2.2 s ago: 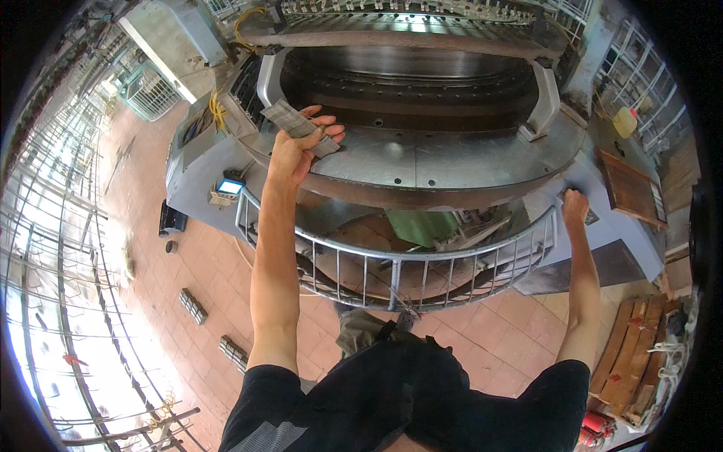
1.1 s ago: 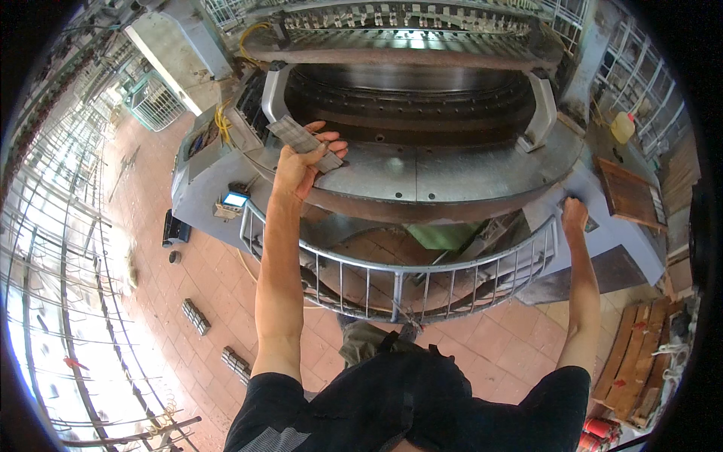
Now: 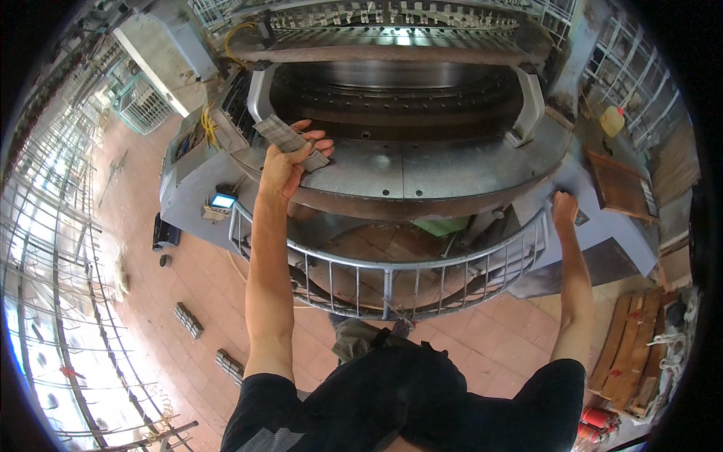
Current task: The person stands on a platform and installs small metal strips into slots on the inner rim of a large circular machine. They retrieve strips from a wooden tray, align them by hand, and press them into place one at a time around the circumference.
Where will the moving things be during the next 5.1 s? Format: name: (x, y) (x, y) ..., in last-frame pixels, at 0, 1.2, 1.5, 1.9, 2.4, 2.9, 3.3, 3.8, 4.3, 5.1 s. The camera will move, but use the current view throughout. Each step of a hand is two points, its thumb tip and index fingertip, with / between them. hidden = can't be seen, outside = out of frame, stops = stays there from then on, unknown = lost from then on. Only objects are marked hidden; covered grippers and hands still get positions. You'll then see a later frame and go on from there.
wide stack of thin metal strips: (291, 142) (291, 144) (314, 153) (308, 163) (317, 160) (323, 161) (328, 170) (330, 173) (317, 173) (291, 174)
narrow bunch of metal strips: hidden hidden hidden hidden hidden hidden hidden (357, 181) (308, 121) (295, 126)
left hand: (311, 144)/(308, 123) (314, 146)/(313, 124) (338, 164)/(350, 143) (331, 184)/(350, 162) (337, 183)/(359, 166) (329, 153)/(339, 127) (323, 195)/(338, 176) (324, 193)/(337, 176) (309, 142)/(316, 128) (296, 151)/(298, 126)
right hand: (557, 197)/(557, 201) (552, 206)/(556, 203) (419, 235)/(422, 215) (333, 208)/(335, 198) (312, 199)/(316, 198) (319, 194)/(323, 194) (342, 198)/(347, 194) (353, 199)/(356, 198) (307, 164)/(306, 157) (288, 132)/(297, 132)

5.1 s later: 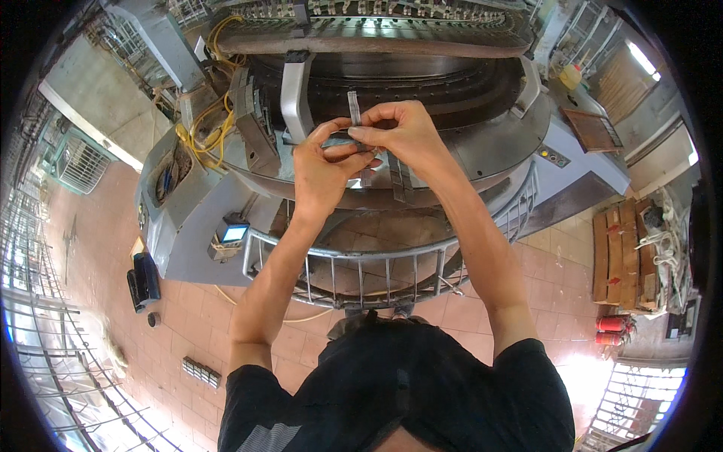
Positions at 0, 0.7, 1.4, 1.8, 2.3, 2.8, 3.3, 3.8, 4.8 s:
narrow bunch of metal strips: (357, 124) (357, 129) (357, 126) (368, 130) (364, 140) (366, 147) (367, 150) (361, 145) (359, 142)
left hand: (367, 152)/(353, 125) (361, 153)/(354, 137) (364, 154)/(358, 142) (370, 168)/(368, 148) (363, 185)/(364, 160) (362, 191)/(364, 163) (362, 193)/(363, 165) (359, 185)/(360, 160) (355, 184)/(357, 158)
right hand: (355, 132)/(360, 131) (356, 130)/(363, 138) (360, 122)/(361, 127) (360, 115)/(362, 118) (371, 118)/(364, 96) (373, 125)/(363, 108) (376, 130)/(363, 115) (363, 132)/(362, 127) (366, 124)/(365, 118)

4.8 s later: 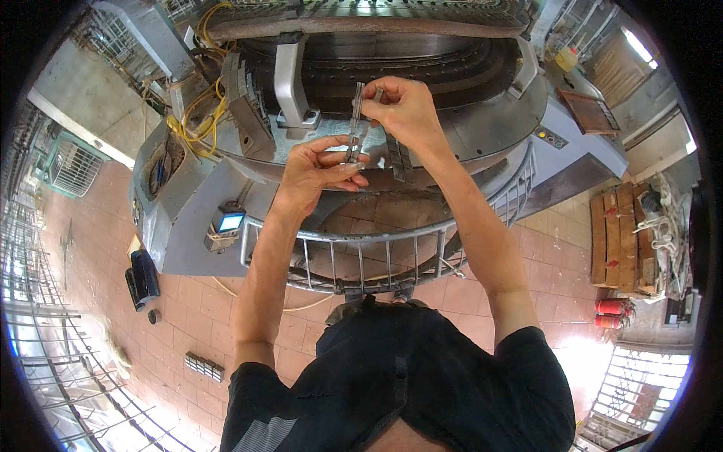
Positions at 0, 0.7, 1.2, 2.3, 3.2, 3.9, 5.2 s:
narrow bunch of metal strips: (356, 122) (354, 107) (357, 105) (353, 100) (345, 108) (350, 141) (348, 125)
left hand: (353, 165)/(355, 139) (351, 148)/(351, 130) (352, 144)/(351, 128) (349, 139)/(346, 123) (347, 133)/(349, 116) (356, 157)/(357, 127) (353, 148)/(352, 120)
right hand: (362, 104)/(361, 98) (361, 93)/(359, 106) (358, 92)/(360, 104) (352, 89)/(353, 100) (337, 106)/(337, 100) (336, 108)/(340, 109) (342, 119)/(345, 114)

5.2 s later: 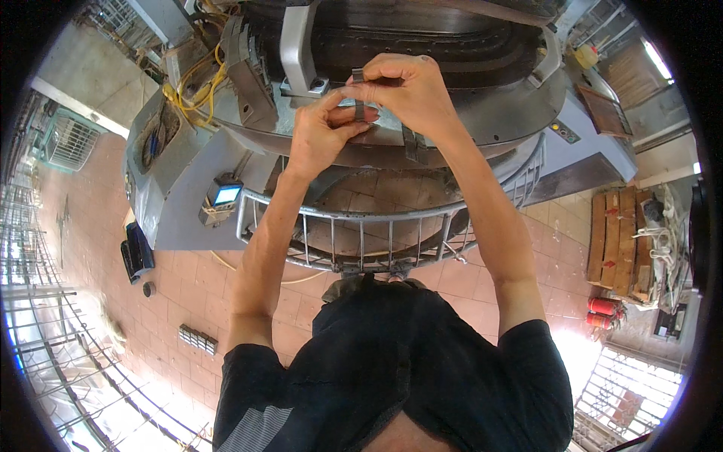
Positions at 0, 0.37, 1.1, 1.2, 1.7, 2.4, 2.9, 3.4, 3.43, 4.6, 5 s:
narrow bunch of metal strips: (359, 97) (362, 102) (383, 42) (384, 41) (408, 36) stops
left hand: (363, 122)/(364, 92) (362, 123)/(363, 94) (381, 40)/(376, 34) (381, 37)/(377, 33) (380, 32)/(379, 28) (374, 53)/(390, 42) (375, 53)/(388, 43) (374, 53)/(388, 45) (373, 53)/(387, 45) (374, 55)/(388, 47) (378, 50)/(385, 49)
right hand: (354, 90)/(358, 84) (355, 102)/(359, 93) (399, 64)/(403, 61) (398, 66)/(402, 68) (408, 55)/(409, 61) (407, 54)/(412, 64) (408, 55)/(411, 63) (407, 54)/(411, 64) (407, 54)/(412, 64) (410, 56)/(413, 66) (406, 53)/(410, 57)

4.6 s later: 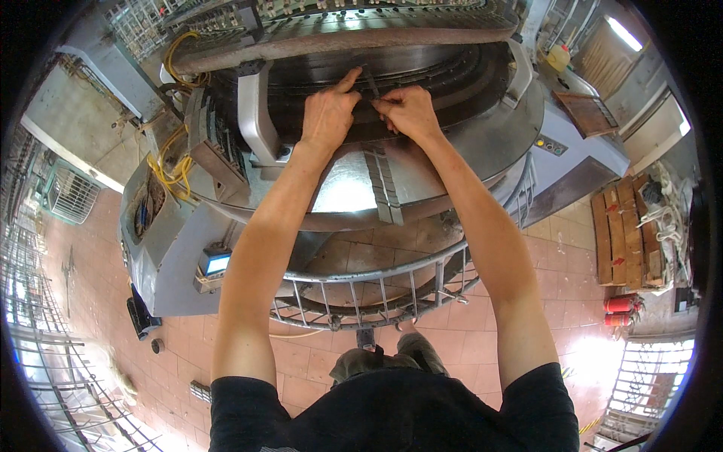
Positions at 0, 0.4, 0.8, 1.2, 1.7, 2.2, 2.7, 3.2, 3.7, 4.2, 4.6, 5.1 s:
narrow bunch of metal strips: (372, 86) (372, 87) (365, 89) (366, 101) (366, 94) (364, 80) hidden hidden hidden hidden hidden hidden
narrow bunch of metal strips: hidden hidden (347, 100) (350, 101) (348, 95) (346, 94) (342, 81) (342, 83) (341, 89) (332, 101) (354, 78) (383, 80)
left hand: (341, 109)/(354, 97) (344, 103)/(352, 100) (331, 96)/(357, 77) (328, 97)/(361, 82) (327, 92)/(358, 77) (325, 92)/(360, 67) (318, 85)/(338, 74) (319, 83)/(357, 50) (317, 92)/(342, 77) (339, 89)/(340, 83) (357, 73)/(355, 68) (361, 87)/(360, 75)
right hand: (377, 103)/(382, 113) (372, 101)/(378, 103) (364, 108)/(374, 110) (374, 123)/(380, 123) (370, 111)/(376, 112) (364, 99)/(370, 100) (353, 76)/(370, 78) (348, 77)/(376, 80) (354, 74)/(359, 80) (358, 67)/(353, 68) (369, 107)/(374, 113) (388, 102)/(391, 107)

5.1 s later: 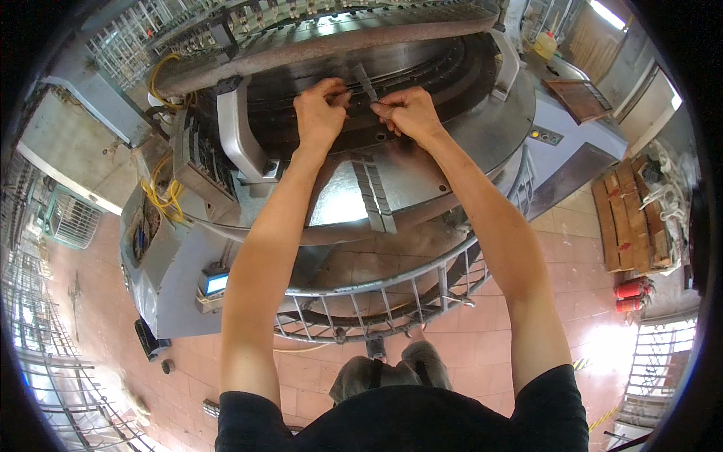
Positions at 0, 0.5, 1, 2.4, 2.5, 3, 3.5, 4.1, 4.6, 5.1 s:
left hand: (345, 94)/(343, 82) (344, 94)/(348, 82) (344, 96)/(353, 86) (345, 102)/(355, 91) (345, 102)/(355, 92) (345, 103)/(356, 92) (345, 102)/(356, 91) (347, 105)/(359, 93) (330, 110)/(348, 91) (326, 109)/(359, 85)
right hand: (374, 106)/(377, 112) (373, 106)/(378, 113) (373, 105)/(378, 113) (373, 106)/(378, 112) (373, 105)/(378, 112) (373, 106)/(378, 111) (373, 106)/(378, 111) (374, 107)/(378, 110) (360, 110)/(370, 111) (368, 121)/(377, 122)

